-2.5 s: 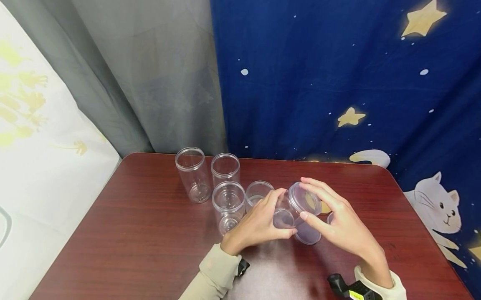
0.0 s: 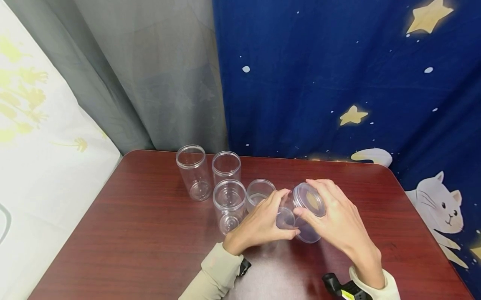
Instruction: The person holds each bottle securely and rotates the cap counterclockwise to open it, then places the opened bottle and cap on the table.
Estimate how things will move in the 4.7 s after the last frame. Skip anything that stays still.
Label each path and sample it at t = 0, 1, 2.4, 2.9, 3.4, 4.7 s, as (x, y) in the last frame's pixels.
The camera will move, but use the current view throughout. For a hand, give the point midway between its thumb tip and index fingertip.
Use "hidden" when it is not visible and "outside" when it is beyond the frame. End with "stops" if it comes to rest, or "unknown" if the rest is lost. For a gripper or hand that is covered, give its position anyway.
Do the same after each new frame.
tall clear plastic jar: (289, 211) (294, 212) (241, 227) (191, 212) (181, 190) (191, 196)
clear plastic lid: (309, 201) (319, 201) (305, 186) (300, 190) (299, 191) (298, 195)
left hand: (290, 211) (291, 215) (240, 229) (194, 210) (179, 185) (187, 193)
right hand: (297, 196) (306, 196) (298, 185) (292, 188) (291, 190) (292, 197)

